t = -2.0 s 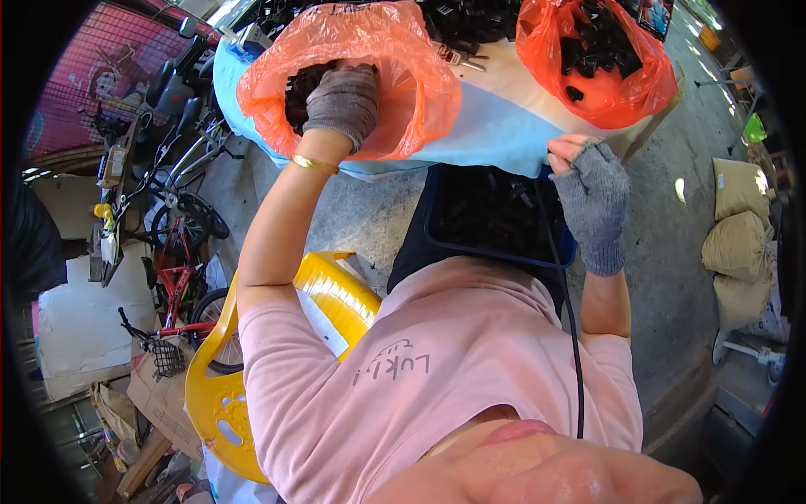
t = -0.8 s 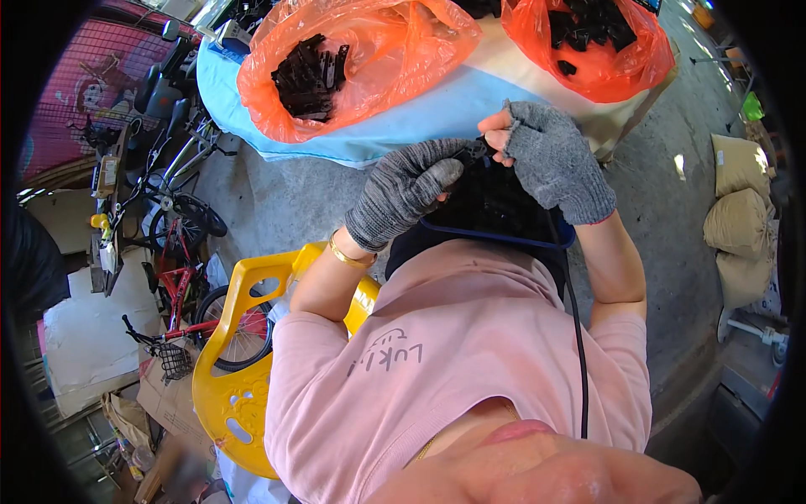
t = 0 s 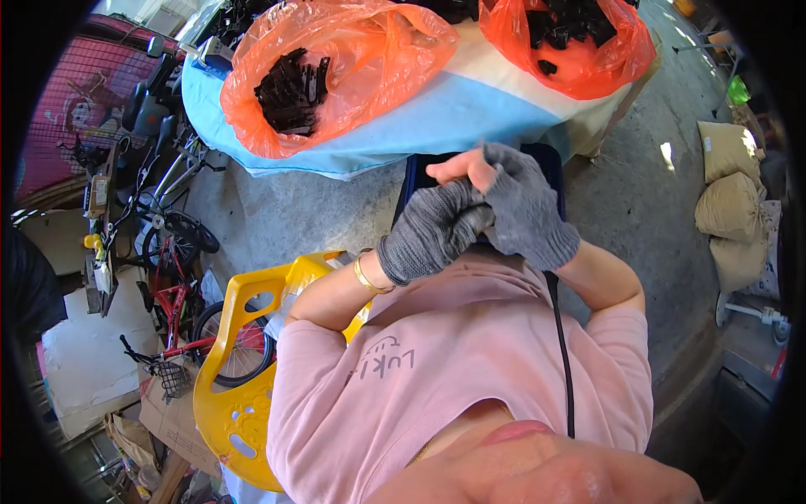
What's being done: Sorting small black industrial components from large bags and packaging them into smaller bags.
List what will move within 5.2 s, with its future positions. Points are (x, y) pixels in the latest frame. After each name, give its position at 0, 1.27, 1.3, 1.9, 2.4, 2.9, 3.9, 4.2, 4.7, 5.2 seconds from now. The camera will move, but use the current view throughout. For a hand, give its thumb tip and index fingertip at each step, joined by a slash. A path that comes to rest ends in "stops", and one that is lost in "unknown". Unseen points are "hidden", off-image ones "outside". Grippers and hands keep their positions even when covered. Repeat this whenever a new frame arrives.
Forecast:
light orange plastic bag of black parts: (334, 76) (334, 76) (334, 76) (334, 76) (334, 76) (334, 76) (328, 70) (335, 64) (335, 33) (324, 34)
long black plastic part: hidden hidden hidden (458, 157) (460, 159) (482, 170) hidden hidden hidden hidden
small black plastic clip: hidden (538, 96) (533, 100) (475, 152) (476, 156) hidden hidden hidden hidden hidden
left hand: (485, 217)/(492, 195) (310, 64)/(305, 55) (310, 64)/(305, 56) (442, 171)/(454, 154) (450, 171)/(460, 151) (473, 183)/(477, 174) (244, 59)/(255, 57) (262, 31)/(268, 22) outside (158, 40)/(150, 37)
right hand: (464, 172)/(447, 180) (545, 100)/(544, 88) (541, 105)/(538, 92) (485, 141)/(478, 141) (488, 144)/(481, 146) (495, 112)/(468, 127) outside (366, 5)/(382, 6) outside outside

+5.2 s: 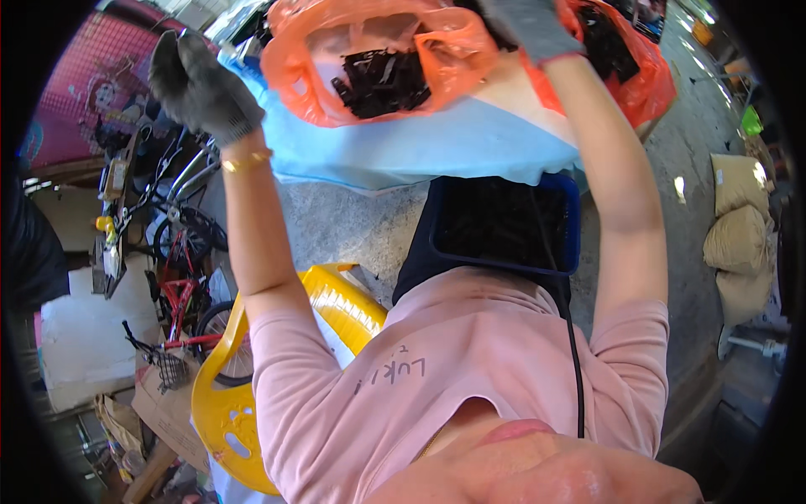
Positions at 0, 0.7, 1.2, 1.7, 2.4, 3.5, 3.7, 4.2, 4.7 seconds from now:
long black plastic part: hidden hidden (452, 139) (464, 134) (504, 188) hidden hidden hidden hidden
left hand: (214, 28)/(205, 24) (374, 86)/(354, 56) (441, 139)/(438, 127) (450, 145)/(454, 136) (493, 196)/(500, 191) (516, 238)/(517, 211) (500, 213)/(496, 187) (399, 81)/(412, 60) (389, 73)/(396, 53)
right hand: outside (592, 73)/(598, 69) (589, 89)/(590, 78) (590, 93)/(593, 83) (527, 170)/(522, 169) (571, 113)/(575, 102) (574, 95)/(575, 80) (583, 109)/(587, 95) (598, 130)/(604, 123)

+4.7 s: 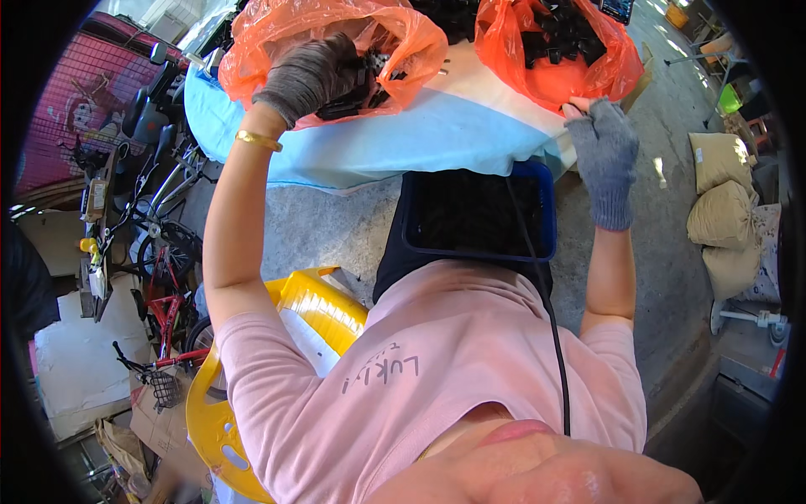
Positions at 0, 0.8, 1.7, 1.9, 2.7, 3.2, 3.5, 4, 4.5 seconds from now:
long black plastic part: (360, 66) (479, 174) (500, 206) hidden hidden hidden hidden hidden hidden
long black plastic part: hidden hidden hidden hidden hidden (401, 126) (413, 133) (466, 152) (478, 166)
small black plastic clip: hidden hidden hidden hidden hidden hidden hidden (497, 122) (493, 160)
left hand: (347, 73)/(354, 52) (465, 188)/(471, 181) (488, 222)/(493, 206) (481, 225)/(480, 206) (388, 73)/(374, 64) (386, 130)/(386, 111) (401, 146)/(404, 137) (451, 172)/(459, 148) (465, 186)/(476, 167)
right hand: (566, 112)/(572, 104) (504, 153)/(498, 155) (504, 145)/(500, 141) (544, 64)/(547, 53) (533, 73)/(538, 62) (547, 82)/(551, 65) (546, 94)/(554, 83) (502, 129)/(496, 113) (503, 147)/(490, 152)

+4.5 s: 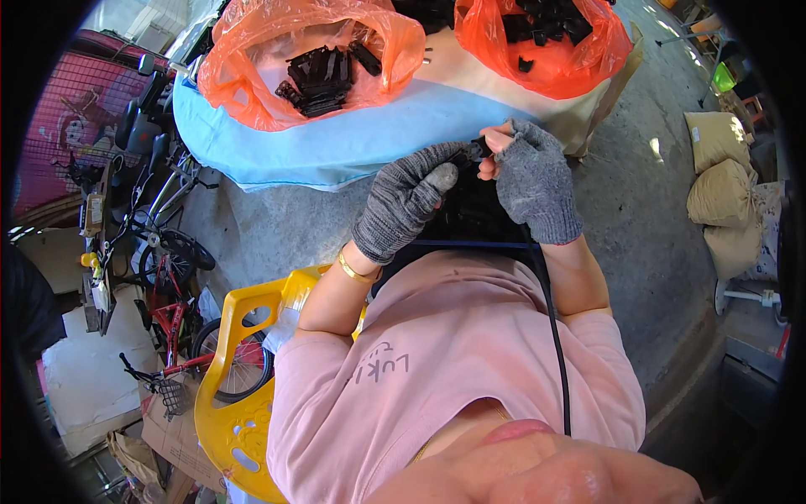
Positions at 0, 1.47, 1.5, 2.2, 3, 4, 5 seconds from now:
long black plastic part: (365, 58) (365, 58) (365, 58) (359, 43) (438, 141) (456, 158) hidden
small black plastic clip: hidden hidden hidden hidden (480, 121) (469, 150) hidden
left hand: (454, 174)/(465, 155) (407, 145)/(397, 138) (385, 115)/(375, 112) (364, 52)/(348, 49) (419, 152)/(434, 144) (442, 167)/(447, 164) (477, 203)/(481, 196)
right hand: (491, 132)/(479, 139) (524, 56)/(543, 54) (522, 58)/(540, 56) (529, 74)/(529, 58) (484, 113)/(477, 108) (474, 139)/(467, 136) (462, 142)/(444, 162)

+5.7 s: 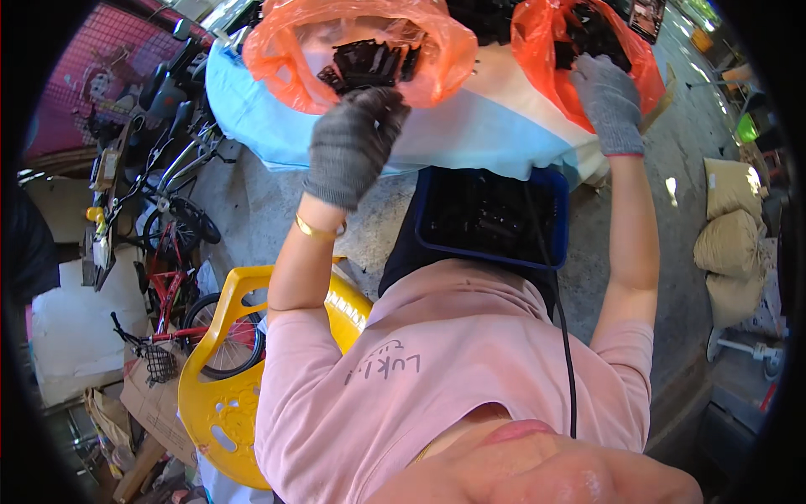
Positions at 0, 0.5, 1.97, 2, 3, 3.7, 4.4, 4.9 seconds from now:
long black plastic part: (409, 63) hidden (476, 180) (476, 181) hidden hidden hidden hidden
long black plastic part: hidden hidden hidden hidden hidden hidden (394, 95) (474, 195)
small black plastic clip: hidden hidden hidden hidden hidden hidden (534, 140) (489, 187)
left hand: (407, 114)/(397, 107) (417, 61)/(408, 57) (456, 192)/(470, 182) (459, 193)/(473, 185) (493, 242)/(503, 230) (377, 92)/(384, 78) (405, 125)/(400, 98) (478, 211)/(482, 179)
right hand: (573, 72)/(581, 67) (561, 101)/(560, 89) (503, 158)/(496, 156) (504, 159)/(496, 158) (472, 201)/(466, 205) (561, 65)/(569, 57) (545, 133)/(533, 128) (497, 190)/(494, 179)

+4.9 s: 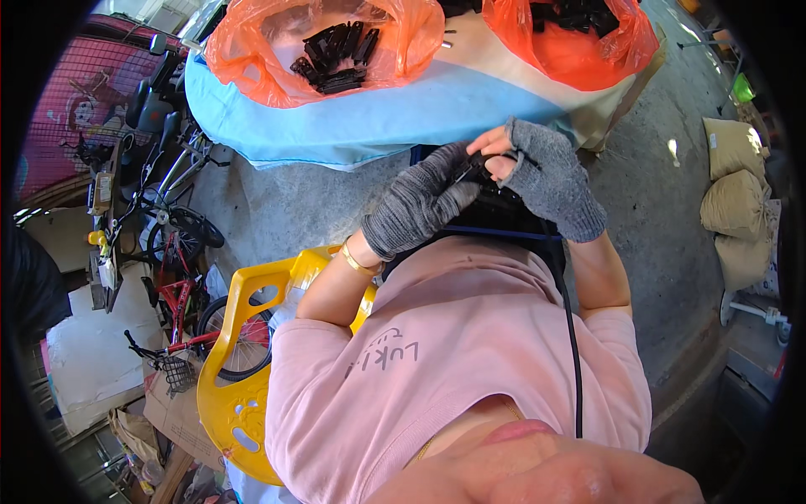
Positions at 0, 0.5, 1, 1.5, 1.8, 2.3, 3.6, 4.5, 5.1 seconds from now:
long black plastic part: (466, 169) (474, 161) (475, 173) (504, 188) hidden hidden hidden hidden hidden
long black plastic part: hidden hidden hidden hidden hidden (359, 80) (466, 149) (468, 163) hidden
small black plastic clip: hidden hidden hidden hidden hidden hidden (501, 125) (481, 161) hidden
left hand: (471, 186)/(473, 152) (462, 178)/(466, 165) (461, 179)/(467, 171) (496, 201)/(497, 185) (479, 190)/(480, 165) (338, 92)/(342, 78) (444, 165)/(458, 143) (456, 175)/(467, 163) (486, 199)/(494, 194)
right hand: (489, 162)/(484, 151) (500, 140)/(493, 148) (503, 142)/(492, 157) (511, 92)/(506, 92) (559, 24)/(560, 10) (555, 40)/(558, 23) (505, 137)/(489, 111) (485, 154)/(473, 149) (466, 147)/(451, 168)

